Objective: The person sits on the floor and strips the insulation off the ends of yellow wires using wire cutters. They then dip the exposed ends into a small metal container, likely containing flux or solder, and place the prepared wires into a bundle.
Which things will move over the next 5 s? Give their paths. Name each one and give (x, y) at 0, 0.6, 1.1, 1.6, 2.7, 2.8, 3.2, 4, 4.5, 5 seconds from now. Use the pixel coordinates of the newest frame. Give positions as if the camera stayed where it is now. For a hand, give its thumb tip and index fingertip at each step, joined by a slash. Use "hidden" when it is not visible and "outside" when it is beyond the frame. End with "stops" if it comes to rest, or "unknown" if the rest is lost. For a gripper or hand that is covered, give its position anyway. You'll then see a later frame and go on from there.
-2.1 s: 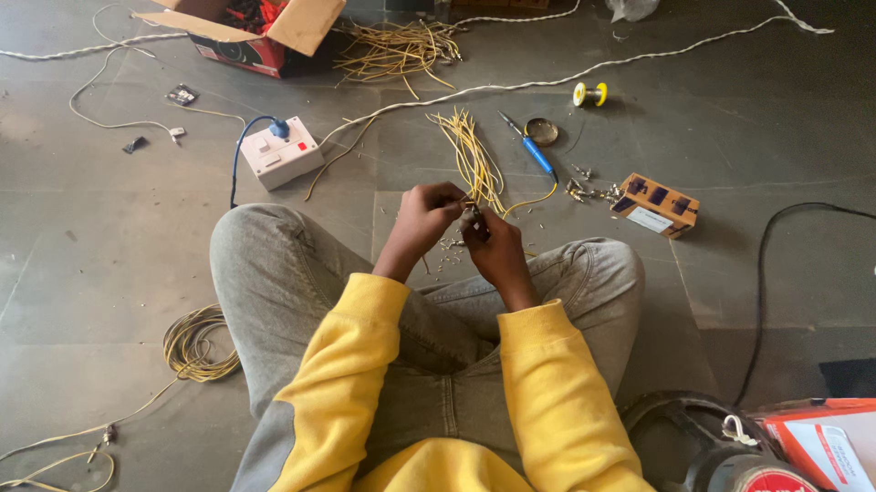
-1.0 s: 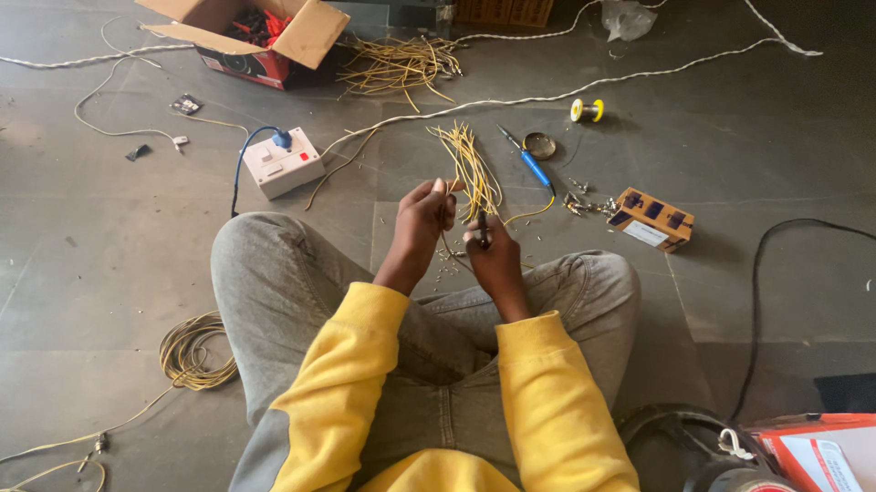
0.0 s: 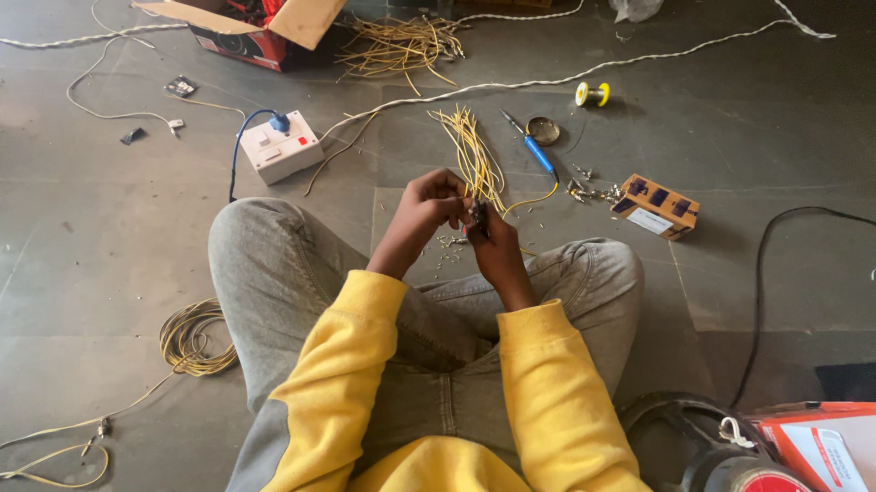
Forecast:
wire cutters with red and blue handles: (478, 221) (477, 228) (474, 229) (475, 228) (474, 228) (474, 228) (476, 229) (498, 227) (498, 218) (479, 234)
short yellow wire: (457, 208) (463, 214) (460, 213) (461, 212) (459, 213) (459, 213) (462, 213) (438, 240) (460, 217) (436, 214)
left hand: (462, 203)/(465, 198) (464, 214)/(465, 212) (465, 213)/(463, 213) (463, 214)/(462, 212) (462, 214)/(462, 212) (462, 214)/(462, 212) (464, 214)/(465, 212) (460, 213)/(465, 212) (459, 218)/(465, 214) (441, 184)/(442, 180)
right hand: (469, 220)/(470, 209) (469, 228)/(468, 218) (468, 231)/(466, 220) (466, 230)/(465, 219) (458, 225)/(464, 214) (459, 225)/(464, 215) (456, 226)/(466, 225) (476, 213)/(482, 205) (483, 213)/(476, 214) (455, 225)/(449, 212)

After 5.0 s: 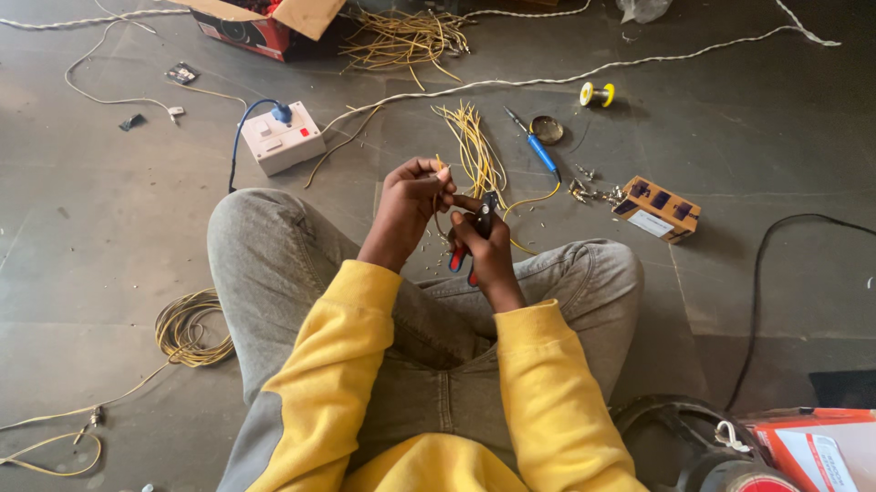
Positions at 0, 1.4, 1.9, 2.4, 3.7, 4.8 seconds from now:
wire cutters with red and blue handles: (480, 227) (475, 172) (440, 180) (429, 189) (446, 170) (446, 175)
short yellow wire: (341, 144) (330, 149) (397, 129) (368, 82) (389, 73) (392, 70)
left hand: (443, 175)/(443, 171) (331, 153)/(325, 149) (388, 138)/(391, 142) (385, 120)/(384, 114) (433, 118)/(428, 136) (431, 114)/(429, 131)
right hand: (456, 217)/(451, 203) (460, 169)/(463, 167) (421, 164)/(415, 172) (405, 180)/(401, 188) (424, 163)/(436, 168) (425, 170)/(438, 175)

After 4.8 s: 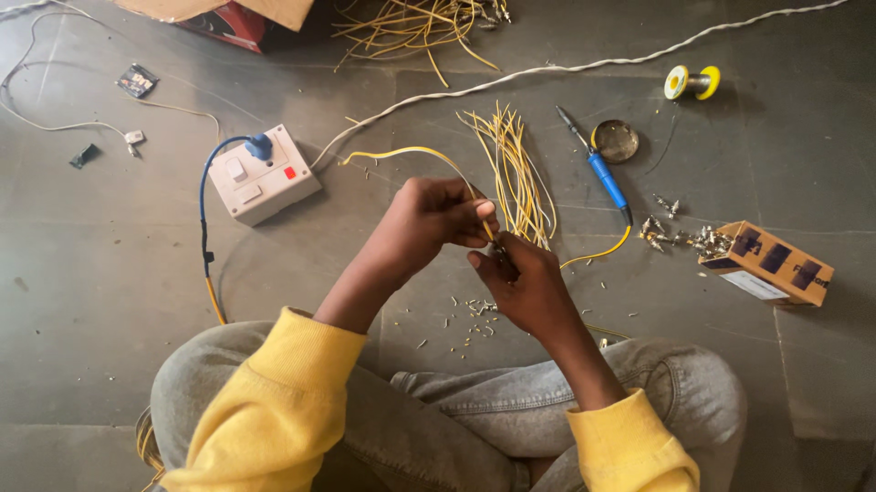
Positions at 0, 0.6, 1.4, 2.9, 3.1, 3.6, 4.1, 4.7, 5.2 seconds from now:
short yellow wire: (428, 150) (434, 162) (422, 178) (446, 187) (443, 183) (447, 186) stops
left hand: (487, 204)/(483, 221) (491, 207)/(488, 223) (495, 215)/(493, 228) (501, 222)/(497, 237) (496, 211)/(503, 232) (497, 215)/(511, 226) stops
right hand: (476, 257)/(492, 259) (477, 260)/(494, 261) (479, 255)/(496, 257) (481, 251)/(495, 248) (482, 251)/(493, 246) (485, 250)/(491, 239) (488, 250)/(494, 242) (491, 253)/(496, 215) (487, 249)/(506, 253)

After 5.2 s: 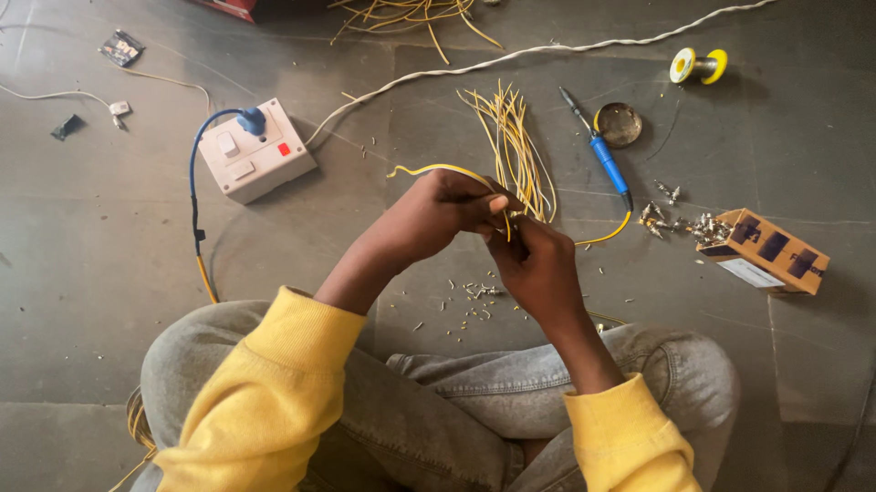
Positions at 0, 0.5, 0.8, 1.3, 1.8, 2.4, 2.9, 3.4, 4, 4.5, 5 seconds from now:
wire cutters with red and blue handles: (516, 241) (512, 242) (512, 241) (512, 241) (510, 238) (511, 237) (547, 230) (552, 230) (559, 222) (559, 228) (537, 240)
short yellow wire: (456, 168) (450, 169) (453, 168) (453, 169) (453, 167) (452, 165) (458, 174) (495, 219) (507, 211) (450, 217) (491, 211)
left hand: (505, 202)/(509, 212) (503, 205)/(509, 212) (500, 205)/(510, 210) (499, 201)/(512, 208) (496, 200)/(509, 206) (498, 198)/(513, 202) (499, 203)/(505, 207) (501, 217)/(504, 200) (503, 211)/(499, 206) (507, 221)/(498, 215) (487, 196)/(492, 198)
right hand: (489, 232)/(509, 237) (487, 234)/(505, 238) (491, 236)/(503, 232) (488, 234)/(507, 239) (487, 233)/(496, 220) (492, 231)/(502, 230) (515, 214)/(512, 214) (515, 223)/(512, 222) (526, 213)/(519, 205) (523, 227)/(522, 205) (501, 225)/(506, 224)

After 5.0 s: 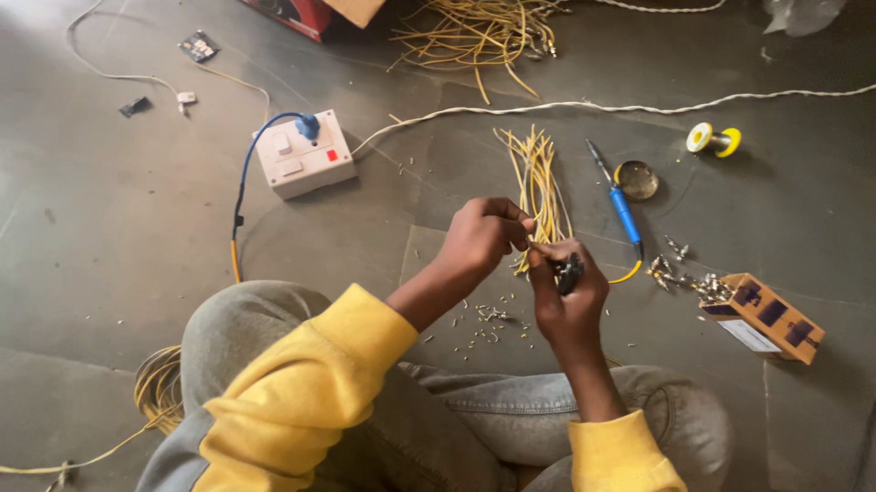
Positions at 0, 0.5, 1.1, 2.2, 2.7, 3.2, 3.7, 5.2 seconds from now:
wire cutters with red and blue handles: (567, 273) (590, 274) (626, 263) (571, 262) (563, 263) (577, 261) (571, 261) (581, 254)
short yellow wire: (526, 242) (531, 236) (560, 231) (546, 233) (546, 235) (548, 221) (542, 230) (552, 224)
left hand: (523, 227)/(526, 230) (532, 231)/(528, 235) (560, 244)/(546, 244) (556, 246)/(548, 246) (575, 265)/(537, 236) (547, 230)/(541, 231) (545, 242)/(545, 238) (550, 231)/(558, 227)
right hand: (536, 255)/(539, 255) (559, 248)/(556, 249) (607, 236)/(606, 234) (553, 252)/(559, 233) (549, 259)/(547, 241) (555, 239)/(567, 242) (550, 248)/(560, 248) (559, 240)/(569, 243)

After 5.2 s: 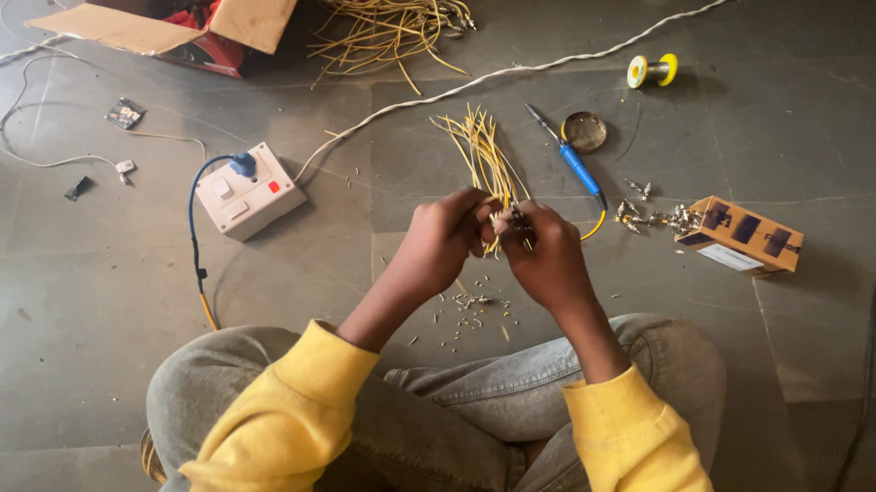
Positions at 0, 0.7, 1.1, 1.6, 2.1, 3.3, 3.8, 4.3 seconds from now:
wire cutters with red and blue handles: (520, 230) (516, 229) (518, 230) (554, 213) (486, 274) (430, 311) stops
short yellow wire: (486, 205) (497, 210) (492, 221) (492, 207) (459, 224) (375, 186) (413, 197) (409, 206)
small round metal flux tin: (583, 131) (583, 131) (583, 131) (583, 131) (583, 131) (583, 131) (559, 125) (489, 192)
left hand: (485, 213)/(494, 207) (496, 217)/(500, 217) (520, 239)/(481, 217) (509, 210)/(464, 216) (462, 178)/(472, 174) (380, 166)/(384, 169) (428, 171)/(428, 166) (454, 184)/(444, 191)
right hand: (500, 220)/(511, 220) (498, 227)/(502, 226) (508, 236)/(505, 217) (530, 209)/(539, 202) (467, 248)/(455, 262) (588, 153)/(623, 95) (541, 159)/(592, 96) (466, 226)/(520, 166)

